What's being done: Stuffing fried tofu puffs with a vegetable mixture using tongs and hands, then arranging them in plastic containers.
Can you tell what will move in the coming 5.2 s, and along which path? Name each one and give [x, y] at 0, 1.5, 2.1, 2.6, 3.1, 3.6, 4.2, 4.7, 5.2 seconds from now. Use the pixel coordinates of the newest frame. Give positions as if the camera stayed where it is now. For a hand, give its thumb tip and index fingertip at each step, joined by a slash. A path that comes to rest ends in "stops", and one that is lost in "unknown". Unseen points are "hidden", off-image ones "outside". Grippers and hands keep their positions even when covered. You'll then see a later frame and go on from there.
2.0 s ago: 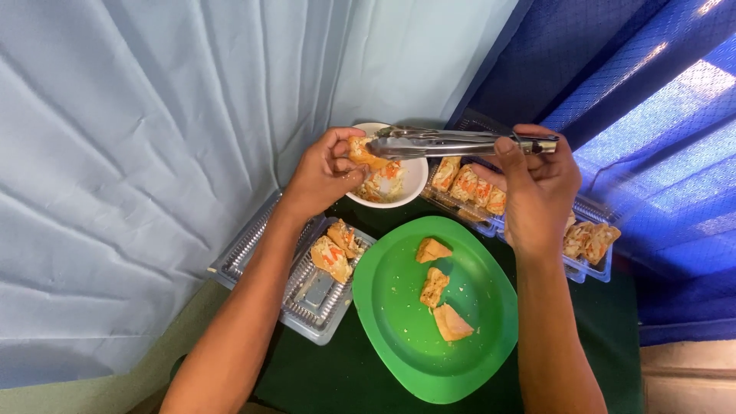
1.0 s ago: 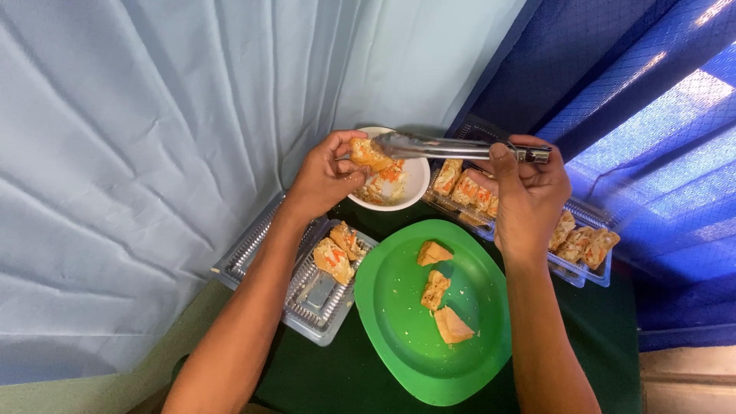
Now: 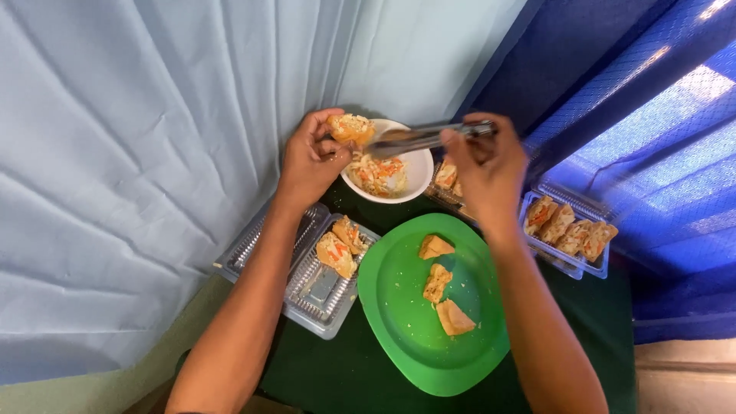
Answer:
metal tongs: [428, 138] [397, 155] [429, 154] [396, 145] [430, 148] [439, 129] [451, 123] [421, 140] [415, 145]
right hand: [447, 135]/[468, 119] [406, 153]/[428, 139] [435, 159]/[449, 142] [396, 153]/[413, 130] [428, 144]/[444, 130] [445, 120]/[462, 107] [459, 115]/[475, 105] [424, 130]/[442, 120] [421, 136]/[436, 127]

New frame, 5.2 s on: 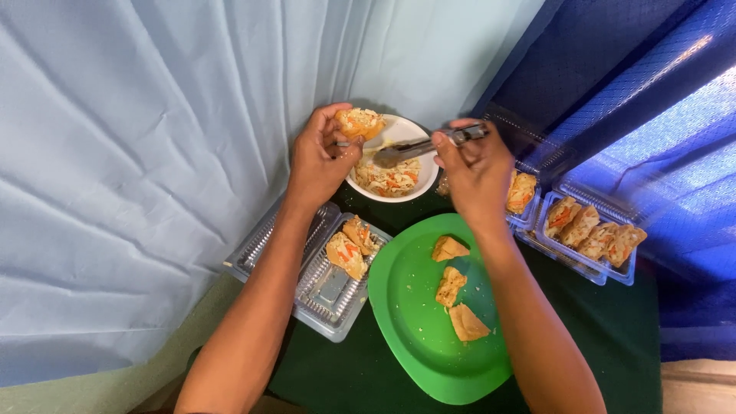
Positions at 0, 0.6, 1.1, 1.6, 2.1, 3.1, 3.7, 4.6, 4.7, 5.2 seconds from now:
metal tongs: [430, 144] [490, 131] [492, 127] [429, 157] [466, 144] [464, 132] [417, 148] [474, 125] [471, 127] [490, 146]
stuffed fried tofu puff: [360, 123] [381, 140] [375, 134] [360, 125] [361, 125] [378, 140] [359, 124] [371, 134] stops
left hand: [360, 142]/[349, 107] [378, 160]/[375, 124] [372, 155]/[365, 116] [360, 142]/[347, 111] [359, 145]/[348, 110] [374, 160]/[368, 119] [359, 145]/[348, 109] [367, 157]/[360, 117] [369, 156]/[363, 117] [362, 157]/[359, 115]
right hand: [436, 135]/[452, 125] [523, 128]/[538, 118] [527, 123]/[543, 115] [438, 153]/[460, 137] [482, 136]/[501, 127] [509, 131]/[509, 127] [426, 150]/[445, 136] [514, 118]/[528, 112] [513, 120]/[523, 115] [541, 149]/[542, 147]

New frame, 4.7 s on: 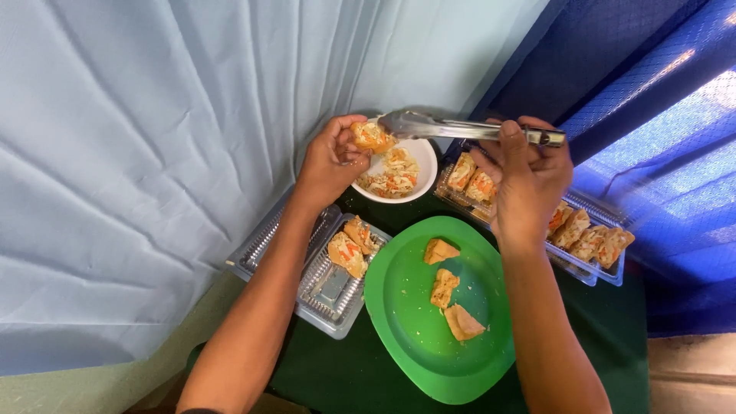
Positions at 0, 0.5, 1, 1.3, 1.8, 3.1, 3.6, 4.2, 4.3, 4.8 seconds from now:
metal tongs: [470, 130] [488, 149] [417, 189] [409, 179] stops
stuffed fried tofu puff: [373, 137] [368, 133] [375, 151] [404, 222] [401, 266] [416, 280] [415, 278] [406, 278] stops
left hand: [370, 157]/[365, 119] [363, 158]/[361, 117] [365, 173]/[368, 135] [401, 246]/[399, 202] [398, 286]/[400, 242] [405, 296]/[421, 276] [401, 292]/[415, 280] [398, 299]/[411, 261] [400, 301]/[409, 258] [400, 307]/[408, 261]
right hand: [511, 123]/[520, 119] [536, 152]/[536, 150] [433, 206]/[457, 187] [440, 268]/[452, 248] [418, 275]/[420, 274] [414, 290]/[424, 266] [419, 291]/[430, 264] [415, 292]/[416, 275] [419, 290]/[417, 275] [419, 287]/[419, 266]

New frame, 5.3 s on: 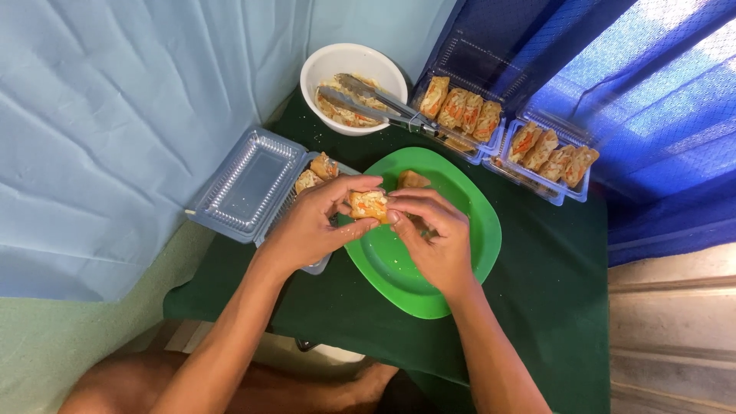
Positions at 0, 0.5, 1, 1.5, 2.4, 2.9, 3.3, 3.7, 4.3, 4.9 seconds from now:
stuffed fried tofu puff: [370, 205] [372, 206] [374, 213] [384, 209] [386, 217] [384, 210] [378, 202] [362, 191] [305, 210] [305, 211]
left hand: [373, 228]/[378, 183] [374, 229]/[380, 182] [377, 232]/[383, 180] [374, 230]/[377, 188] [374, 234]/[380, 197] [371, 229]/[374, 193] [366, 225]/[367, 186] [352, 213]/[349, 171] [290, 224]/[294, 196] [288, 230]/[291, 188]
right hand: [392, 212]/[388, 204] [390, 206]/[395, 180] [379, 211]/[385, 187] [390, 204]/[394, 181] [378, 216]/[384, 189] [402, 195]/[406, 186] [406, 203]/[390, 196] [373, 207]/[379, 180] [346, 240]/[339, 200] [316, 237]/[327, 214]

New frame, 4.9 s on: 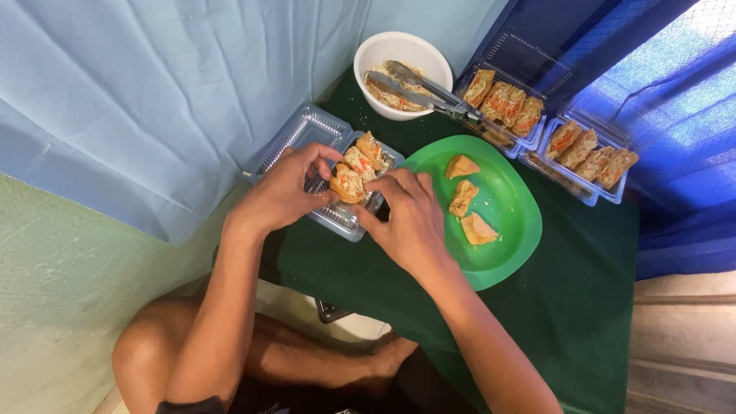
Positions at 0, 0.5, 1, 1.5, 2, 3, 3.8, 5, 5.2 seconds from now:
ragged fried tofu piece: [462, 198] [462, 198] [462, 198] [462, 198] [462, 198] [462, 198] [462, 198] [479, 200] [489, 199]
pale wedge of fried tofu: [478, 230] [478, 230] [478, 230] [478, 230] [478, 230] [478, 230] [478, 230] [469, 192] [477, 188]
left hand: [332, 202]/[338, 163] [338, 200]/[334, 166] [352, 174]/[334, 162] [387, 195]/[381, 157] [432, 187]/[446, 142] [478, 163]/[461, 117] [459, 182]/[471, 160] [453, 176]/[453, 173] [480, 184]/[475, 174]
right hand: [357, 210]/[369, 191] [356, 202]/[368, 192] [413, 174]/[405, 178] [378, 206]/[368, 196] [448, 163]/[468, 126] [465, 167]/[439, 137] [471, 197]/[480, 181] [479, 214]/[483, 195] [479, 208]/[487, 189]

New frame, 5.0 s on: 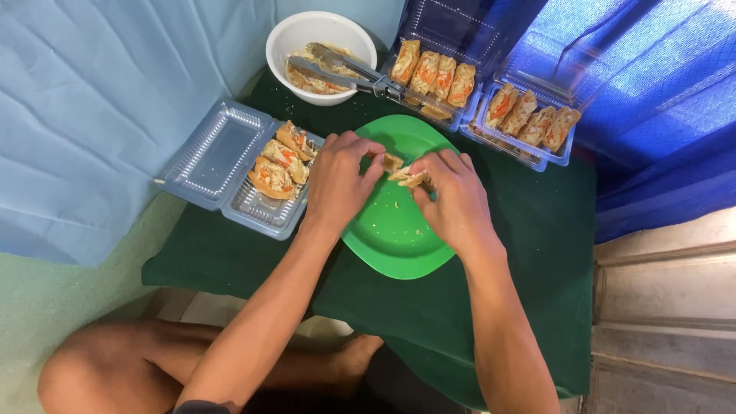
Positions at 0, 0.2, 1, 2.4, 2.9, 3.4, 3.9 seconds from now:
pale wedge of fried tofu: [406, 174] [411, 168] [400, 164] [398, 167] [408, 156] [416, 152] [405, 153]
left hand: [380, 158]/[381, 155] [399, 163]/[397, 153] [388, 173]/[402, 146] [385, 168]/[399, 145] [386, 163]/[394, 151] [401, 172]/[397, 137] [399, 184]/[404, 136]
right hand: [417, 195]/[415, 175] [413, 189]/[415, 168] [405, 171]/[401, 163] [405, 173]/[394, 161] [412, 164]/[410, 156] [416, 162]/[416, 169] [408, 164]/[411, 168]

